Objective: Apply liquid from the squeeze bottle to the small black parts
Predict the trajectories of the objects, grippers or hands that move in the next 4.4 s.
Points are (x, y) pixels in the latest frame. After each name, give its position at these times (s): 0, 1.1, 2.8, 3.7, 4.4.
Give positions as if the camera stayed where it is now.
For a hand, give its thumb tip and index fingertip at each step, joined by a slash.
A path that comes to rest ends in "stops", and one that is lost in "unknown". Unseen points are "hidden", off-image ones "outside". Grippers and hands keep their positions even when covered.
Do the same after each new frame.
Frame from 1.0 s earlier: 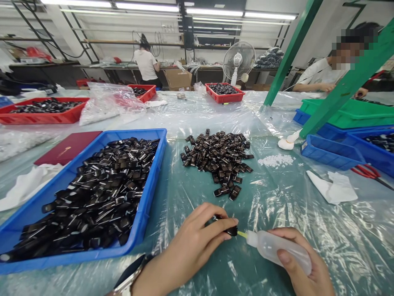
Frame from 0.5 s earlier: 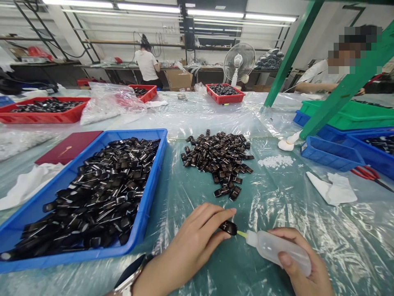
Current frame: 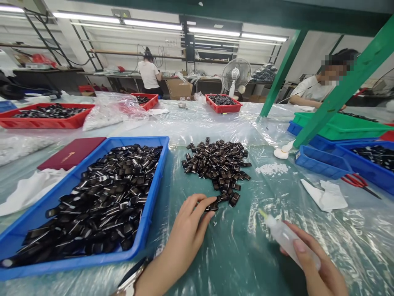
translucent squeeze bottle with yellow nozzle: (289, 241) (273, 213) (273, 219) (271, 217) (278, 218)
small black plastic part: hidden hidden hidden (213, 212) (217, 219)
pile of small black parts: (218, 165) (218, 165) (219, 165) (215, 174) (215, 174)
left hand: (211, 211)/(218, 201) (213, 216)/(222, 208) (211, 161)/(209, 155) (219, 211)/(220, 206) (220, 220)/(226, 227)
right hand: (291, 228)/(283, 220) (232, 211)/(225, 215) (265, 217)/(260, 207) (263, 222)/(260, 208) (278, 218)/(279, 207)

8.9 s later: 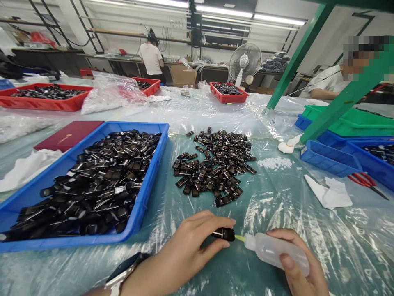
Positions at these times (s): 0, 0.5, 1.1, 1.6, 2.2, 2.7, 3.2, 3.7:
translucent squeeze bottle with yellow nozzle: hidden (278, 255) (284, 204) (274, 198) stops
small black plastic part: (225, 234) (227, 237) (216, 220) (226, 234) (226, 235) (229, 238) (236, 252) (239, 265)
left hand: (229, 242)/(238, 225) (228, 243)/(241, 228) (215, 223)/(226, 216) (222, 238)/(239, 229) (227, 240)/(238, 230) (228, 244)/(240, 236) (233, 256)/(248, 249) (237, 269)/(255, 257)

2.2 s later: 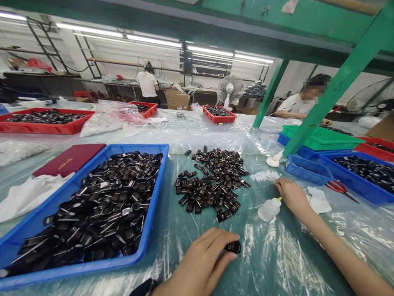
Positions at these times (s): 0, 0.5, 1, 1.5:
small black plastic part: (233, 247) (236, 249) (243, 261) (248, 272)
left hand: (234, 252)/(243, 240) (236, 255)/(245, 246) (242, 266)/(254, 257) (247, 275)/(261, 262)
right hand: (271, 184)/(272, 178) (296, 218)/(291, 217) (254, 259)/(250, 267) (254, 266)/(249, 259)

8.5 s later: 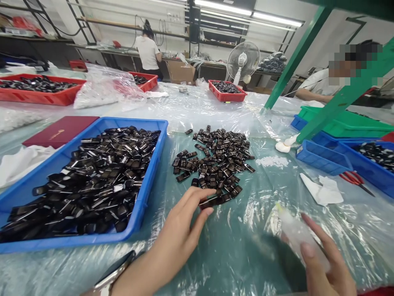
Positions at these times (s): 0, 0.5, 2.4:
translucent squeeze bottle with yellow nozzle: (299, 237) (283, 208) (283, 208)
left hand: (209, 207)/(219, 195) (212, 211)/(218, 198) (196, 194)/(200, 182)
right hand: (300, 237)/(299, 221) (267, 230)/(268, 227) (300, 215)/(319, 204)

